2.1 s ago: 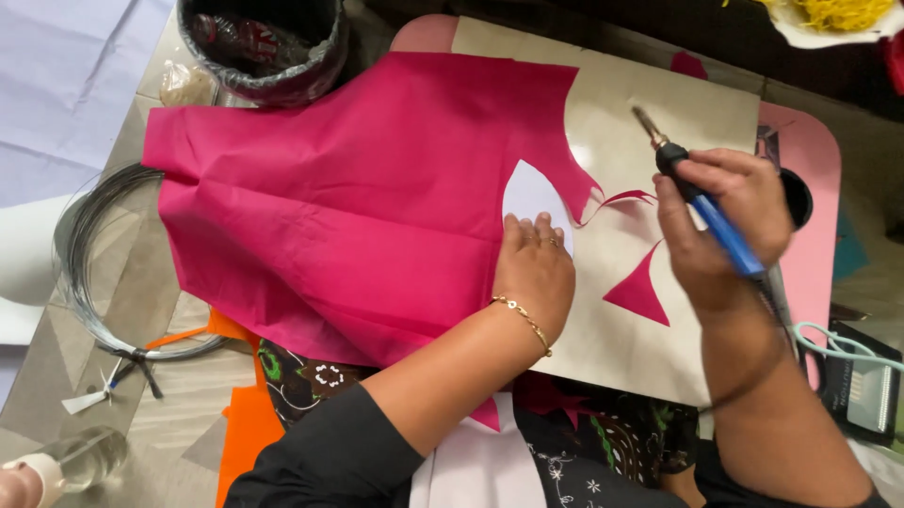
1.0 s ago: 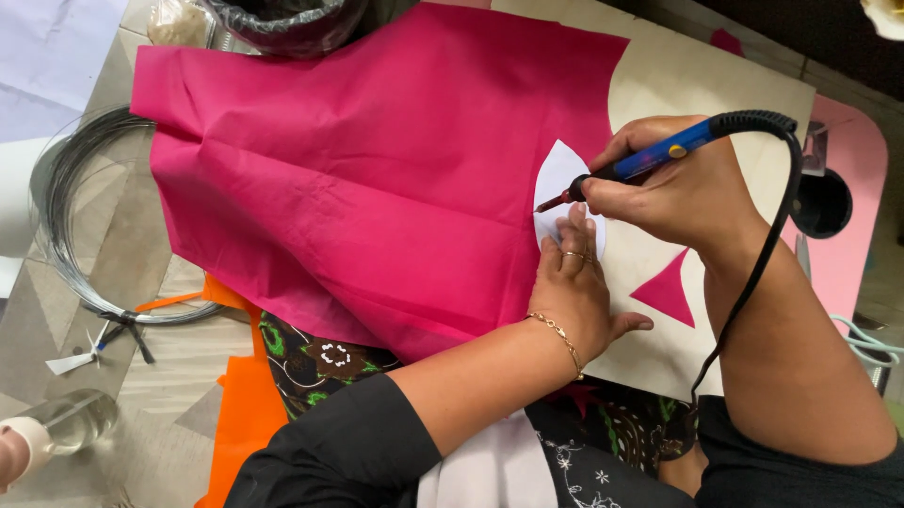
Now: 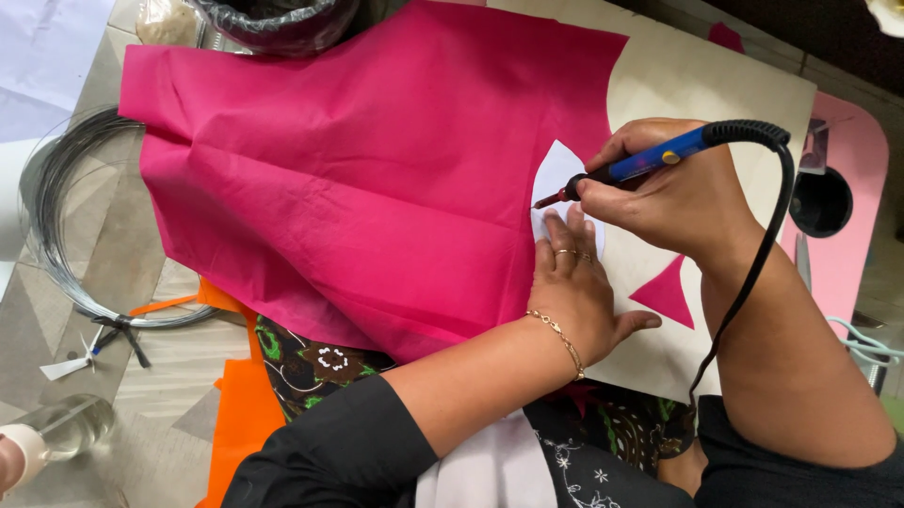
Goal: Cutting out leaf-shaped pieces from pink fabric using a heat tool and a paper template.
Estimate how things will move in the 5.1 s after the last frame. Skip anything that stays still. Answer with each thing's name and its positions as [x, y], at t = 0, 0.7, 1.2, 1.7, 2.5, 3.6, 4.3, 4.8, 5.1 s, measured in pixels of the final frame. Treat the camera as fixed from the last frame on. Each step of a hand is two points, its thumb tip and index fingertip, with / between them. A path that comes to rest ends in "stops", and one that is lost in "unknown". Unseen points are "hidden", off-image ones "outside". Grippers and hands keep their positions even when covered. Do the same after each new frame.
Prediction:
blue and black soldering iron: [643, 162] [644, 146] [649, 137] [654, 129] [663, 116] [670, 107] [676, 103] [679, 98] [683, 99]
left hand: [658, 319]/[584, 225] [667, 310]/[588, 220] [666, 294]/[583, 212] [665, 280]/[581, 207] [665, 262]/[577, 189] [667, 252]/[579, 183] [663, 249]/[578, 176] stops
right hand: [582, 183]/[591, 178] [590, 164]/[595, 161] [595, 154]/[600, 150] [598, 147]/[607, 142] [610, 133]/[615, 124] [619, 124]/[621, 115] [624, 118]/[626, 112] [630, 117]/[630, 107] [630, 118]/[631, 107]

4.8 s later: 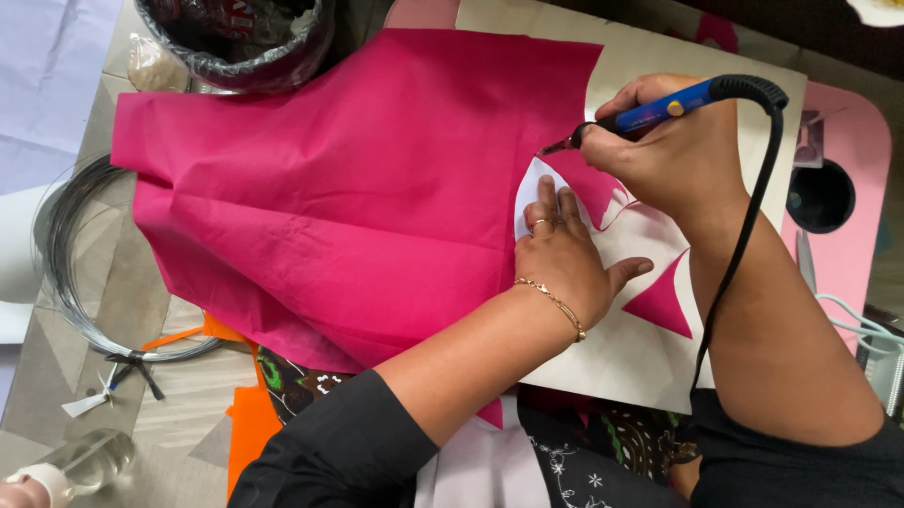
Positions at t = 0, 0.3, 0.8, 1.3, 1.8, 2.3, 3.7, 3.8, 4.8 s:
blue and black soldering iron: [647, 113] [651, 114] [687, 136] [802, 382] [614, 343] [603, 328] [616, 313] [616, 314] [631, 328]
left hand: [648, 260]/[561, 189] [647, 258]/[560, 188] [584, 233]/[562, 188] [532, 192]/[542, 210] [539, 183]/[546, 202] [549, 183]/[552, 201] [544, 194]/[549, 206] [543, 194]/[548, 207] [541, 198]/[540, 213]
right hand: [599, 134]/[599, 124] [599, 135]/[600, 124] [628, 135]/[638, 132] [729, 322]/[759, 327] [575, 300]/[591, 310] [565, 288]/[577, 294] [574, 286]/[583, 292] [574, 287]/[583, 293] [584, 305]/[597, 312]

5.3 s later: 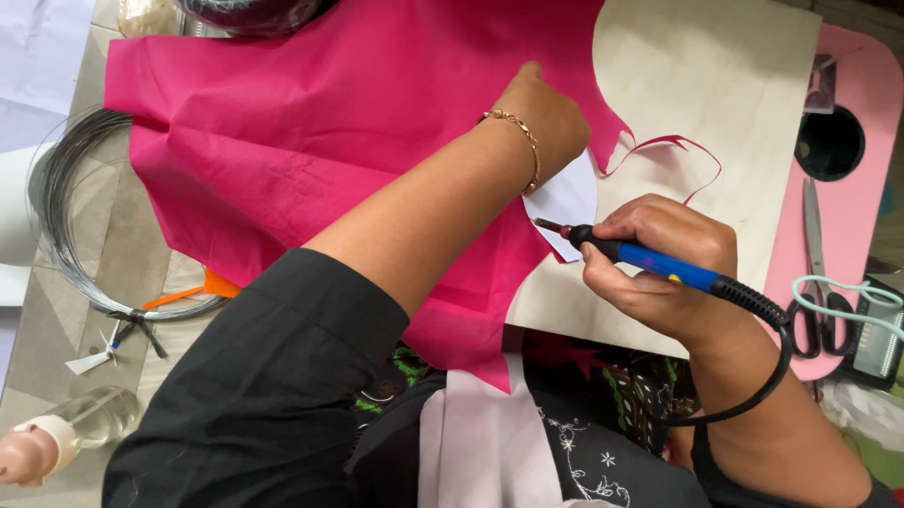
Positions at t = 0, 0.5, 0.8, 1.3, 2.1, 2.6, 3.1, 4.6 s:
blue and black soldering iron: [637, 257] [649, 261] [653, 258] [662, 261] [672, 267] [675, 270] [680, 275] [697, 298]
left hand: [534, 150]/[534, 161] [533, 151]/[534, 164] [539, 211]/[536, 170] [552, 169]/[552, 181] [542, 192]/[562, 159] [538, 197]/[559, 165] [534, 206]/[558, 168] [524, 215]/[567, 146]
right hand: [588, 241]/[602, 243] [598, 246]/[613, 247] [602, 246]/[616, 246] [607, 253]/[624, 253] [615, 260]/[634, 257] [619, 264]/[638, 261] [621, 269]/[641, 264] [635, 290]/[656, 285]

